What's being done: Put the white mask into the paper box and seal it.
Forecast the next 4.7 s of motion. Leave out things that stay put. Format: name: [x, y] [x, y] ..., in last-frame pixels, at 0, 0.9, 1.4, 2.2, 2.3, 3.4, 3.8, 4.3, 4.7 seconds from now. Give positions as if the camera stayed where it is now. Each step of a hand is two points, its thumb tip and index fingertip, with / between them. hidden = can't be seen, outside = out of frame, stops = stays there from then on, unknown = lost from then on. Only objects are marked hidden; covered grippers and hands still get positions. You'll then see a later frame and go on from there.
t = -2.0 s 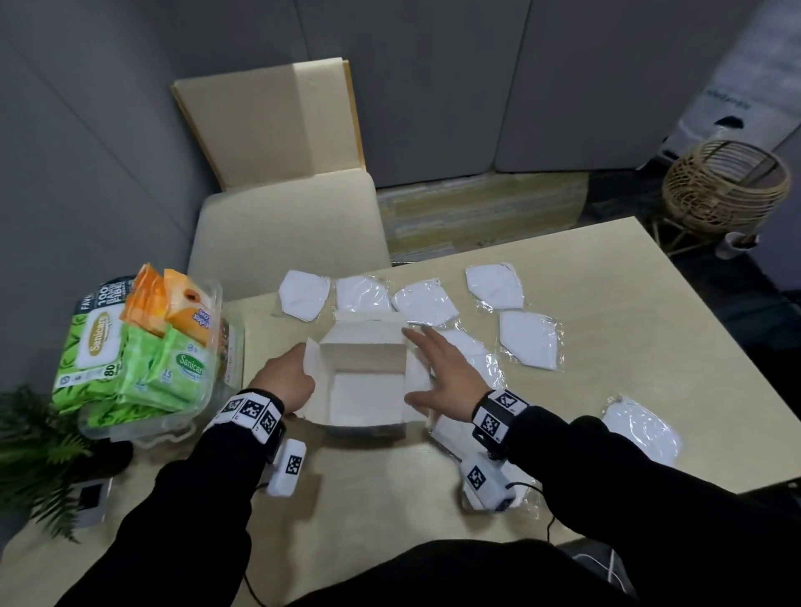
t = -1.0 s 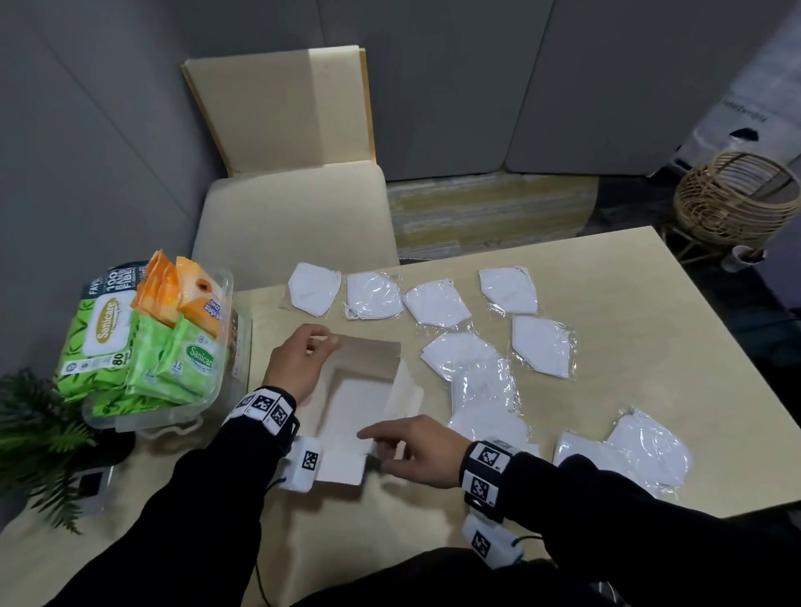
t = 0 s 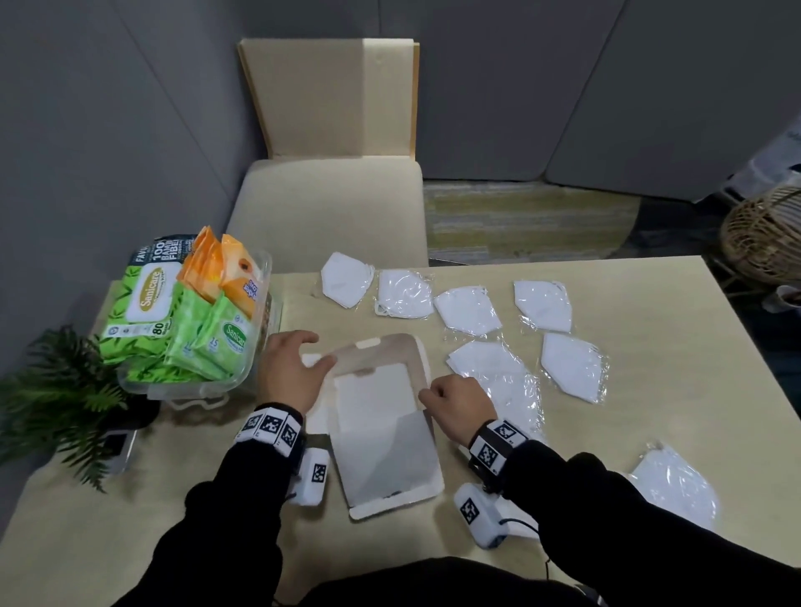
white paper box: [378, 419] [394, 398] stops
wrapped white mask: [347, 279] [347, 279] [347, 274] [347, 292] [344, 301] [472, 336] [491, 354] [541, 363] [519, 377]
wrapped white mask: [404, 293] [404, 293] [399, 291] [420, 308] [426, 312] [538, 363] [551, 370] hidden hidden
left hand: [333, 357]/[317, 342] [326, 286]/[329, 265] [345, 310]/[340, 309] [351, 314]/[342, 292] [345, 323]/[338, 297] [463, 313]/[464, 310] [478, 323]/[484, 319] [550, 354]/[532, 327] [523, 362]/[495, 310]
right hand: [428, 395]/[449, 411] [455, 287]/[450, 276] [409, 307]/[413, 278] [424, 327]/[443, 290] [431, 327]/[451, 298] [561, 353]/[537, 365] [563, 364]/[543, 370] [554, 365]/[546, 372] [567, 367]/[536, 366]

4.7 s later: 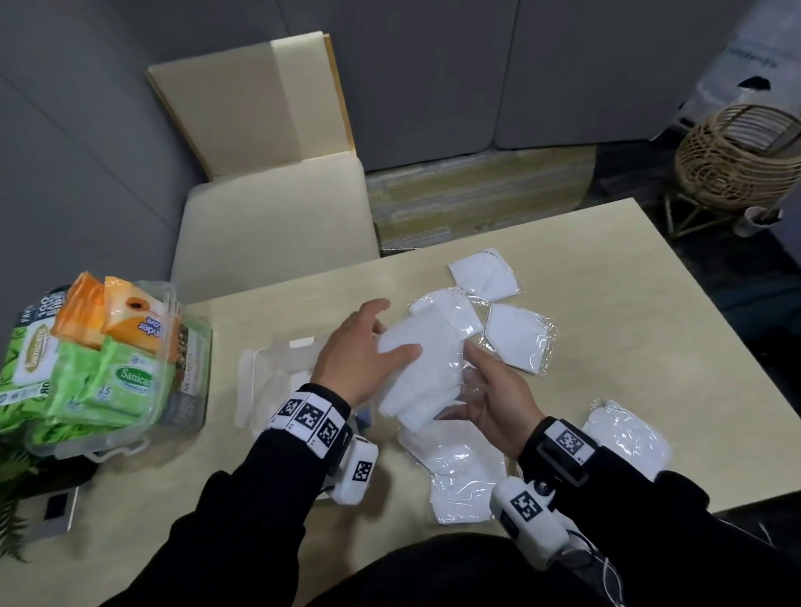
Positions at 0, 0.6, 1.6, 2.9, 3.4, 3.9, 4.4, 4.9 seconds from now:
wrapped white mask: [419, 365] [418, 382] [383, 335] [333, 343] [349, 352] [371, 322] [383, 342] [317, 356]
wrapped white mask: [518, 337] [518, 337] [461, 298] hidden hidden hidden hidden hidden
wrapped white mask: hidden hidden hidden [436, 385] [444, 341] hidden hidden hidden
left hand: [419, 350]/[391, 299] [409, 365]/[405, 348] [368, 331]/[365, 314] [318, 346]/[311, 333] [333, 352]/[328, 338] [358, 325]/[373, 322] [372, 338]/[357, 310] [307, 353]/[283, 326]
right hand: [464, 346]/[433, 351] [449, 346]/[427, 346] [481, 315]/[472, 305] [442, 381]/[455, 342] [456, 328]/[459, 320] [421, 309]/[408, 305] [398, 310]/[388, 306] [430, 369]/[459, 340]

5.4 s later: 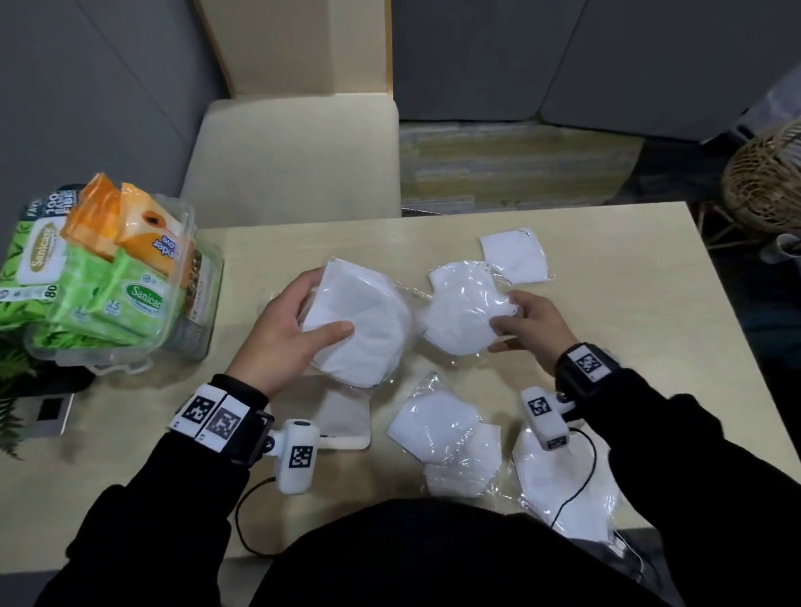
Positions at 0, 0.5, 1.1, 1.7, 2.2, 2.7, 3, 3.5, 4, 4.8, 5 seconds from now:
wrapped white mask: [359, 323] [424, 302] [460, 342] [496, 346] [479, 347] [477, 344] [506, 347] [522, 369] [530, 374] [498, 382] [495, 386]
wrapped white mask: [466, 313] [498, 303] hidden hidden hidden hidden hidden hidden hidden hidden hidden
wrapped white mask: [432, 423] [432, 423] [432, 423] [432, 423] [432, 423] [432, 423] [432, 423] [455, 427] [499, 373] hidden hidden
left hand: [348, 323]/[338, 275] [411, 302]/[401, 277] [449, 339]/[470, 285] [464, 361]/[474, 324] [463, 376]/[454, 324] [475, 368]/[455, 332] [496, 364]/[493, 331] [427, 434]/[445, 387] [480, 362]/[473, 334] [498, 358]/[495, 297] [496, 360]/[474, 337]
right hand: [494, 327]/[489, 312] [502, 319]/[504, 291] [487, 277]/[460, 305] [502, 371]/[500, 332] [479, 374]/[498, 325] [479, 366]/[500, 320] [507, 358]/[511, 333] [526, 372]/[535, 363] [514, 376]/[520, 358] [502, 365]/[491, 366] [512, 350]/[492, 360]

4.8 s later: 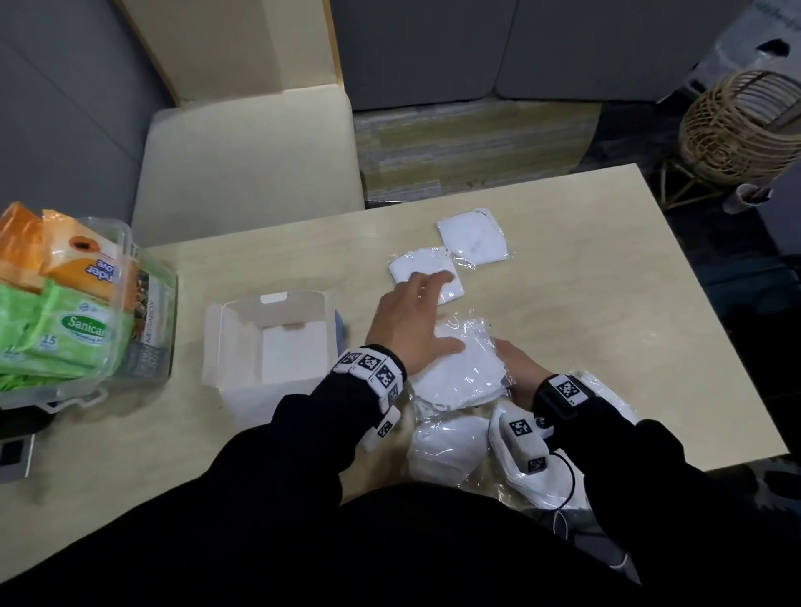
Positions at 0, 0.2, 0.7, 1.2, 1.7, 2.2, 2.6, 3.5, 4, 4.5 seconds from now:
wrapped white mask: [463, 367] [459, 371] [482, 352] [496, 347] [490, 341] [452, 314] [412, 314] [413, 278] [436, 300] [442, 328]
wrapped white mask: [425, 269] [425, 269] [430, 271] [427, 320] [453, 294] hidden hidden hidden hidden hidden
wrapped white mask: [472, 237] [472, 237] [472, 237] [472, 237] [472, 237] [472, 237] [469, 234] [451, 305] hidden hidden
left hand: [459, 343]/[450, 282] [456, 345]/[435, 324] [427, 295]/[430, 272] [413, 336]/[401, 289] [444, 299]/[428, 281] [453, 318]/[432, 296] [421, 311]/[376, 300] [410, 276]/[397, 271] [430, 338]/[394, 274] [436, 366]/[408, 298]
right hand: [465, 349]/[455, 352] [472, 333]/[456, 345] [486, 352]/[488, 329] [497, 346]/[500, 333] [490, 333]/[493, 318] [454, 318]/[452, 296] [479, 239]/[508, 228] [470, 282]/[449, 284] [442, 342]/[453, 282] [451, 374]/[469, 303]

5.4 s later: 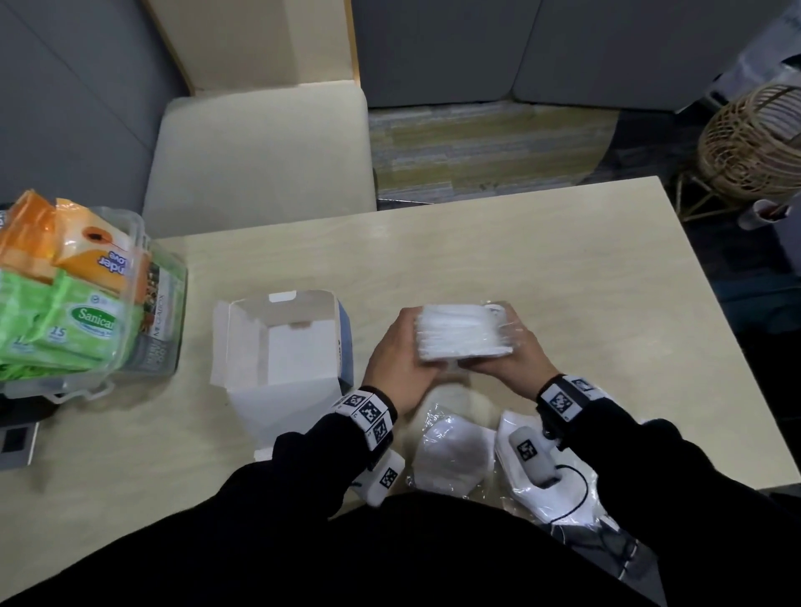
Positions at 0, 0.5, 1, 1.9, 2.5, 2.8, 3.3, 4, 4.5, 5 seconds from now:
white paper box: [285, 363] [285, 363] [298, 394] [296, 397] [285, 385] [279, 383] [281, 384] [249, 392] stops
wrapped white mask: [463, 332] [291, 261] [242, 339] [265, 345] [290, 348] [285, 351] [286, 349] [262, 369] stops
wrapped white mask: [453, 453] [453, 453] [453, 453] [453, 453] [453, 453] [453, 453] [453, 453] [453, 453] [459, 456] [411, 392]
wrapped white mask: [548, 478] [548, 478] [548, 478] [548, 478] [548, 478] [548, 478] [548, 478] [548, 478] [538, 456] [461, 358]
wrapped white mask: hidden hidden hidden hidden hidden hidden hidden hidden [607, 427] [524, 340]
left hand: [454, 365]/[427, 318] [299, 304]/[254, 247] [258, 361]/[208, 342] [260, 362]/[228, 331] [306, 388]/[259, 320] [287, 364]/[258, 338] [296, 376]/[258, 319] [362, 357]/[366, 339] [456, 474]/[476, 413] [384, 392]/[387, 364]
right hand: [460, 369]/[477, 315] [323, 320]/[342, 255] [340, 335]/[327, 317] [341, 354]/[303, 312] [333, 366]/[307, 315] [332, 368]/[313, 332] [329, 366]/[309, 334] [387, 326]/[377, 307] [548, 485]/[580, 403] [472, 385]/[491, 342]

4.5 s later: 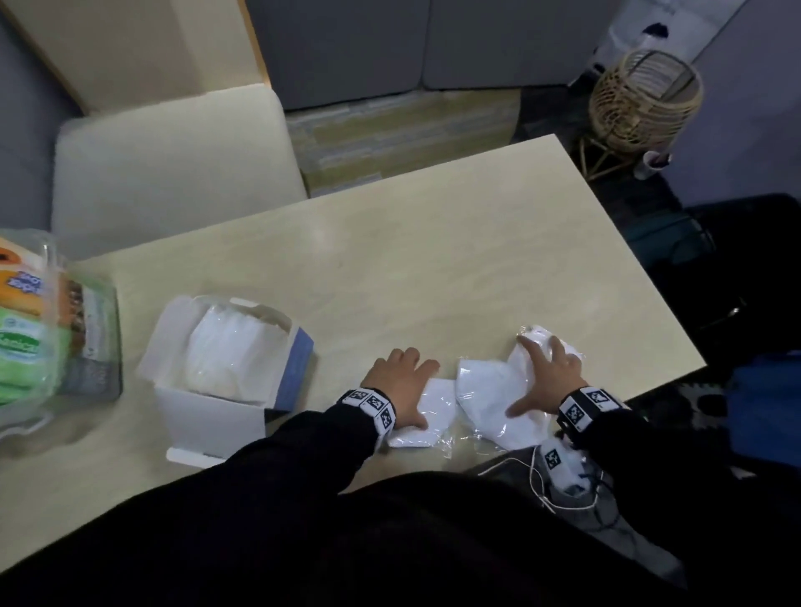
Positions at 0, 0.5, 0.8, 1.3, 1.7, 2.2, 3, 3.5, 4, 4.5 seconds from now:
wrapped white mask: [425, 413] [371, 364] [338, 343] [361, 317] [340, 334] [332, 326] [328, 336] [330, 319] [335, 324] [338, 285]
wrapped white mask: [498, 400] [414, 325] [398, 288] [392, 312] hidden hidden hidden hidden hidden hidden
wrapped white mask: hidden [446, 365] [430, 348] [430, 348] [421, 349] [396, 304] [392, 319] [401, 311] [397, 321] [399, 311]
wrapped white mask: [544, 350] [461, 290] [457, 288] [447, 284] [437, 280] stops
left hand: [424, 425]/[432, 367] [343, 367]/[341, 340] [330, 345]/[316, 337] [365, 329]/[342, 304] [334, 345]/[331, 337] [322, 334]/[321, 324] [318, 340]/[323, 330] [307, 313]/[308, 308] [313, 300]/[316, 303] [324, 312]/[292, 299]
right hand: [506, 415]/[522, 339] [424, 343]/[435, 301] [417, 295]/[428, 277] [407, 273]/[401, 293] [425, 357]/[428, 303] [428, 305]/[432, 292] [404, 326]/[400, 311] [424, 328]/[418, 304] [412, 327]/[409, 307] [415, 327]/[413, 297]

